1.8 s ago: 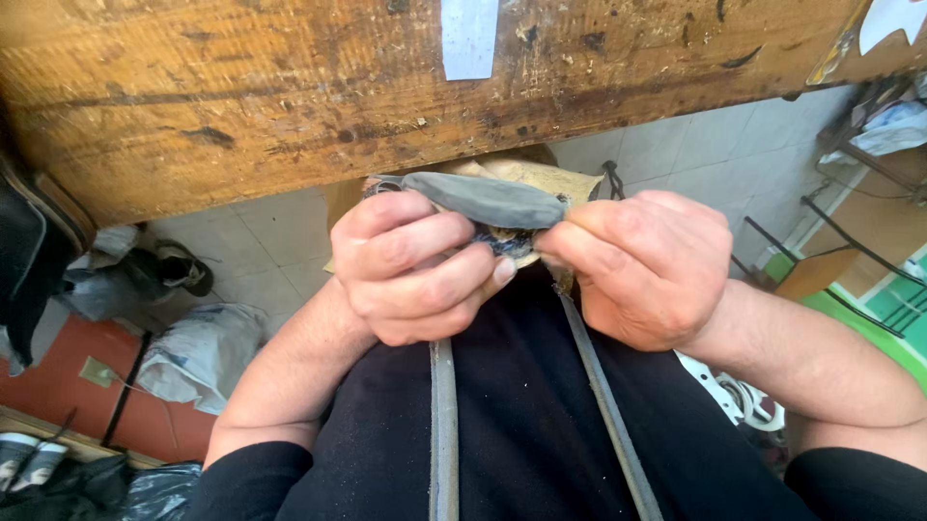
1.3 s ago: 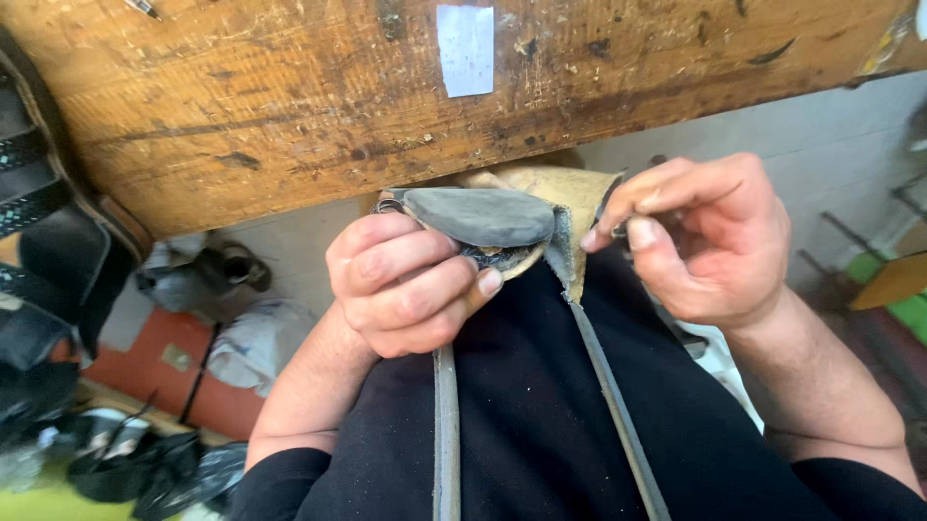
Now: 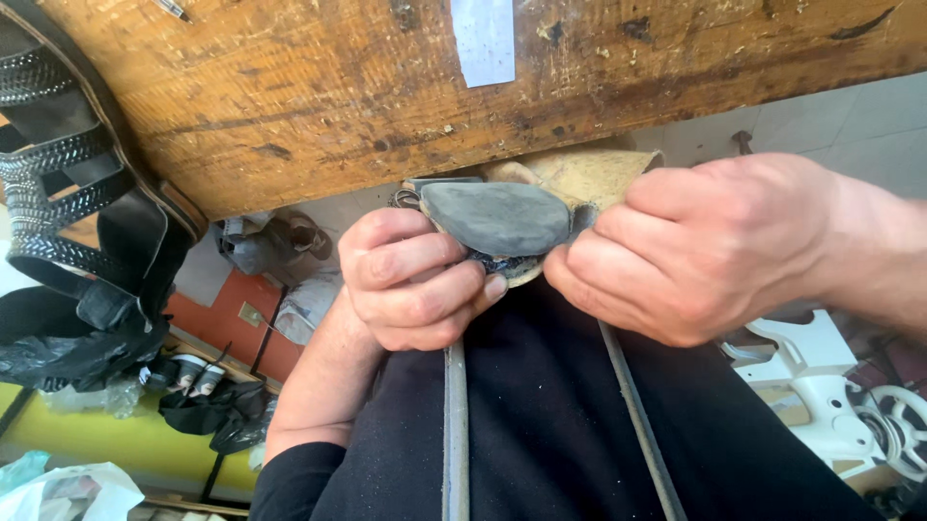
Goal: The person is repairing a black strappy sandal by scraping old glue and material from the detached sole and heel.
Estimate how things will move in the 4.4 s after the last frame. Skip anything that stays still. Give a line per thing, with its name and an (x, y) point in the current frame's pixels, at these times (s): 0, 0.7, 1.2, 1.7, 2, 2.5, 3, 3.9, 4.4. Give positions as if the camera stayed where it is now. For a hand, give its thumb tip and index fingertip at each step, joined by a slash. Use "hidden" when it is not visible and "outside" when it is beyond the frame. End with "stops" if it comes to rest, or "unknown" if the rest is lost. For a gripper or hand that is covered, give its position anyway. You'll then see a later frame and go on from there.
black strappy sandal: (495, 224) (498, 215) (501, 213) (501, 213) hidden hidden hidden (454, 210) (440, 232)
left hand: (501, 273)/(484, 296) (494, 267)/(485, 286) (494, 269)/(496, 286) (524, 294)/(504, 293) (587, 254)/(521, 271) (525, 288)/(472, 290) (531, 253)/(495, 241) (336, 188)/(338, 195) (426, 303)/(394, 238)
right hand: (544, 266)/(638, 276) (627, 243)/(636, 259) (582, 267)/(600, 243) (553, 252)/(538, 258) (566, 270)/(551, 275) (537, 278)/(539, 287) (533, 255)/(533, 258) (502, 231)/(500, 243) (500, 253)/(483, 248)

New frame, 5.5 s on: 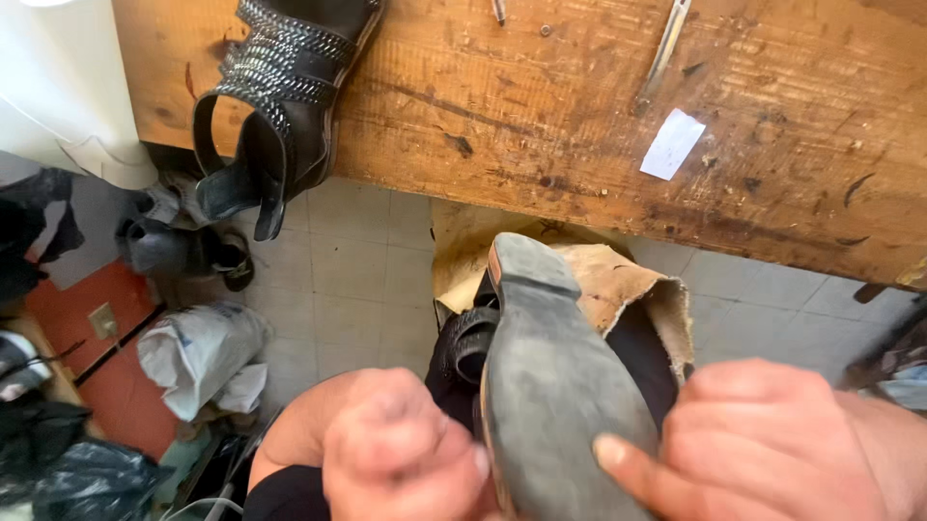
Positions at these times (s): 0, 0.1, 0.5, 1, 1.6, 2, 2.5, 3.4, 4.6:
black strappy sandal: (547, 376) (542, 346) (589, 196) (652, 174) (716, 164) (705, 150) (714, 138) (713, 142) (708, 144)
small piece of sandpaper: hidden hidden hidden (746, 171) (749, 195) (739, 175) (725, 180) (718, 184) (724, 167)
left hand: (411, 472)/(418, 438) (536, 426)/(530, 407) (652, 75)/(654, 51) (667, 173)/(664, 116) (726, 171)/(726, 144) (709, 175)/(724, 156) (722, 148)/(722, 151) (723, 152)/(715, 156) (720, 154)/(704, 158)
right hand: (639, 491)/(604, 461) (625, 461)/(593, 381) (663, 25)/(708, 111) (736, 173)/(708, 145) (737, 200)/(761, 191) (745, 180)/(739, 172) (735, 176)/(719, 175) (738, 189)/(724, 179) (742, 174)/(725, 167)

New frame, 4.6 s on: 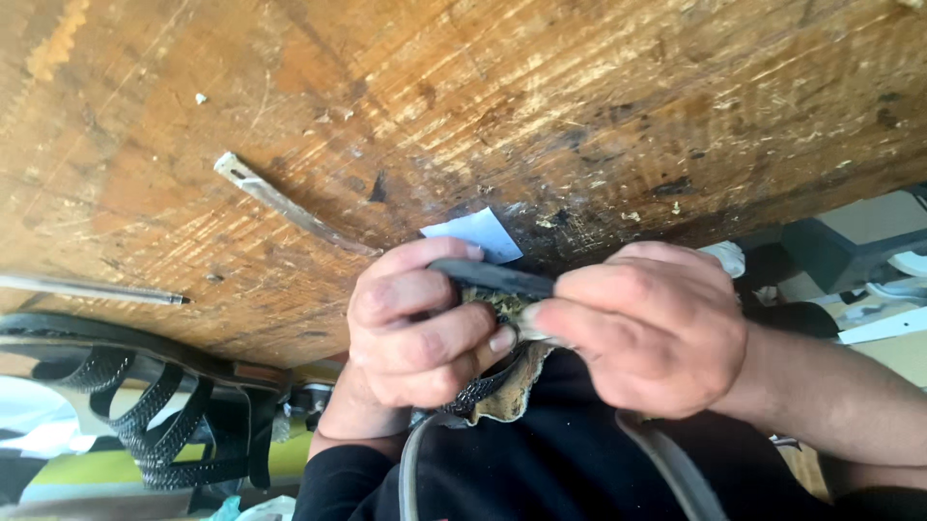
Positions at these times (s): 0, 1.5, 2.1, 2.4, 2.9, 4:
black strappy sandal: (492, 304) (491, 321) (487, 328) (492, 333) (504, 336) (498, 349)
left hand: (505, 334)/(491, 342) (496, 348)/(488, 371) (501, 371)/(479, 388) (492, 376)/(465, 396) (532, 359)/(497, 384) (517, 373)/(472, 396)
right hand: (573, 315)/(546, 307) (523, 343)/(602, 355) (525, 355)/(564, 353) (580, 347)/(590, 333) (614, 322)/(588, 299) (563, 375)/(565, 366)

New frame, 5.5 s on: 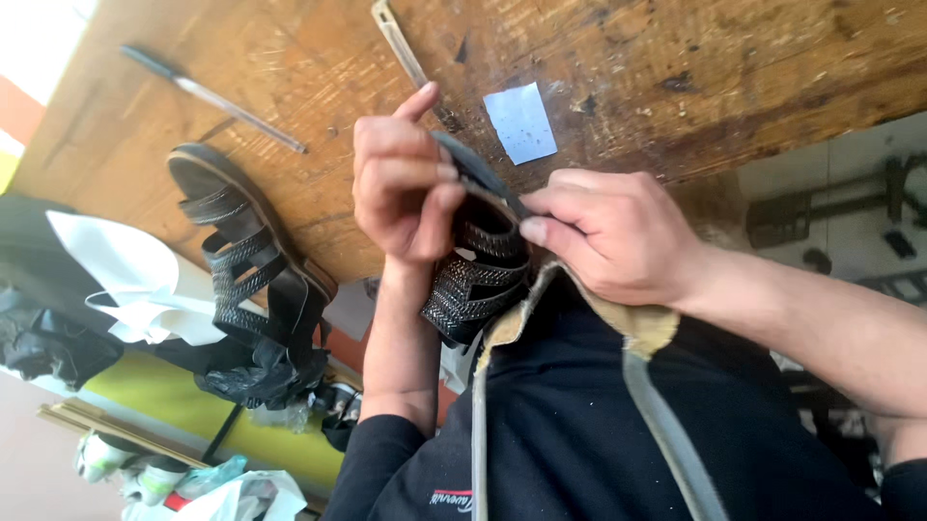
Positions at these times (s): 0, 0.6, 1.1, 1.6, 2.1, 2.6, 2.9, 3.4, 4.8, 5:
black strappy sandal: (481, 246) (547, 250) (579, 215) (530, 164) (515, 162) (549, 116) (553, 107) (551, 103) (557, 192) (556, 195)
left hand: (456, 198)/(455, 182) (403, 147)/(406, 115) (564, 119)/(538, 38) (544, 141)/(523, 130) (530, 129)/(544, 149) (537, 141)/(575, 155) (513, 153)/(570, 161) (530, 133)/(561, 150) (567, 223)/(531, 227) (556, 216)/(517, 224)
right hand: (523, 231)/(512, 214) (574, 158)/(549, 153) (641, 138)/(612, 132) (644, 121)/(639, 99) (574, 111)/(595, 127) (617, 96)/(624, 97) (615, 124)/(636, 108) (703, 81)/(720, 88) (843, 20)/outside (866, 11)/outside

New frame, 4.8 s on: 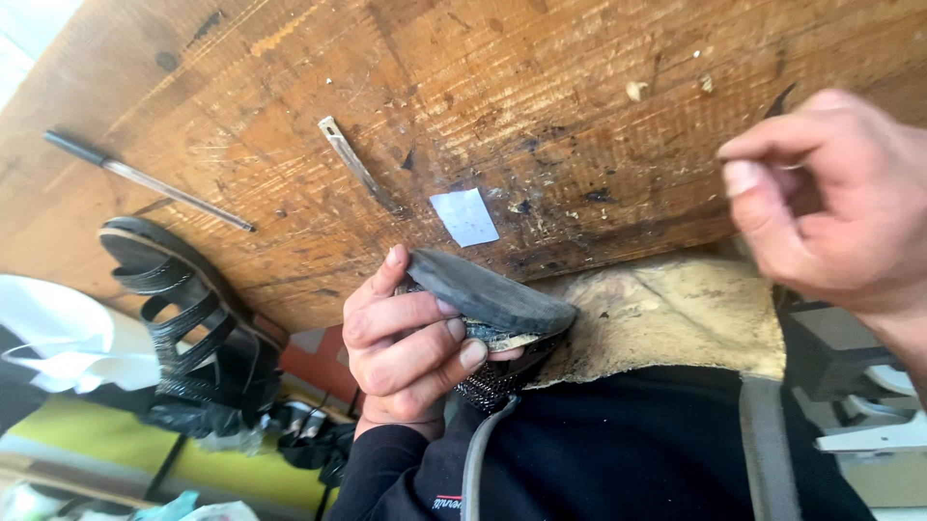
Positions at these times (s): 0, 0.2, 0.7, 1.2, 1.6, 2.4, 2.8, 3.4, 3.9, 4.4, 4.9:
black strappy sandal: (500, 318) (499, 324) (498, 332) (498, 350) (518, 349) (514, 337) (532, 334) (527, 334) (522, 334) (531, 322) (532, 316)
left hand: (510, 340)/(477, 361) (500, 336)/(465, 361) (513, 345)/(481, 351) (501, 335)/(501, 338) (516, 332)/(540, 321) (488, 324)/(519, 310) (496, 312)/(511, 314) (498, 307)/(518, 309) (516, 314)/(536, 311) (501, 301)/(515, 307) (504, 300)/(507, 324)
right hand: (725, 172)/(727, 147) (743, 165)/(756, 125) (562, 355)/(539, 294) (551, 326)/(546, 297) (560, 279)/(586, 268) (637, 215)/(584, 197) (626, 260)/(636, 249) (580, 296)/(582, 275) (585, 291)/(603, 292) (639, 249)/(659, 248) (575, 302)/(591, 288)

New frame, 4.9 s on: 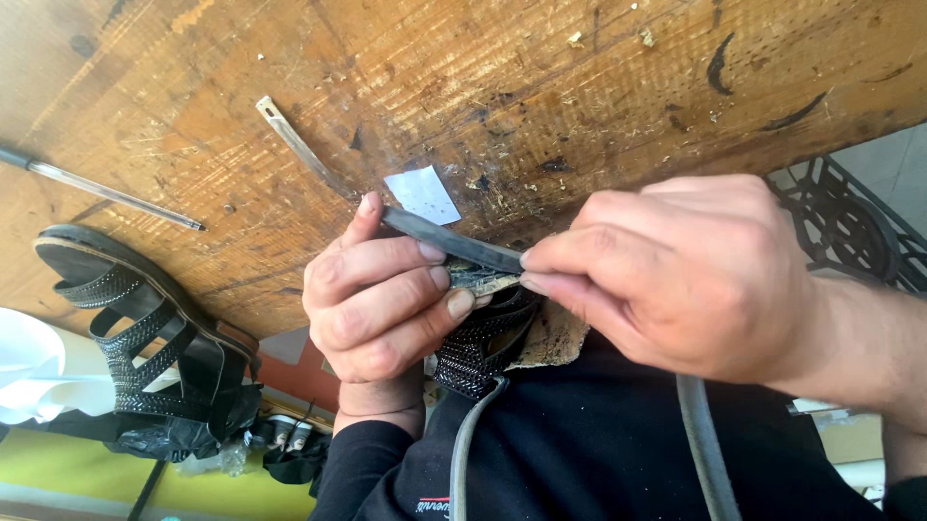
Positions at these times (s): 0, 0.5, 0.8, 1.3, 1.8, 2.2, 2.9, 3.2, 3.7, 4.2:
black strappy sandal: (481, 297) (477, 291) (476, 284) (477, 291) (474, 291) (473, 289) (478, 284) (473, 281) (471, 287) (462, 292)
left hand: (452, 283)/(456, 306) (458, 280)/(463, 290) (448, 280)/(457, 281) (444, 282)/(445, 294) (442, 278)/(440, 292) (446, 280)/(443, 298) (467, 261)/(463, 267) (448, 270)/(444, 277) (444, 272)/(445, 288) (459, 271)/(455, 280)
right hand: (518, 276)/(534, 261) (531, 240)/(550, 261) (546, 225)/(555, 248) (512, 271)/(538, 227) (522, 260)/(517, 237) (507, 262)/(525, 246) (559, 206)/(575, 259) (555, 206)/(562, 219) (509, 253)/(523, 237) (499, 261)/(490, 223)

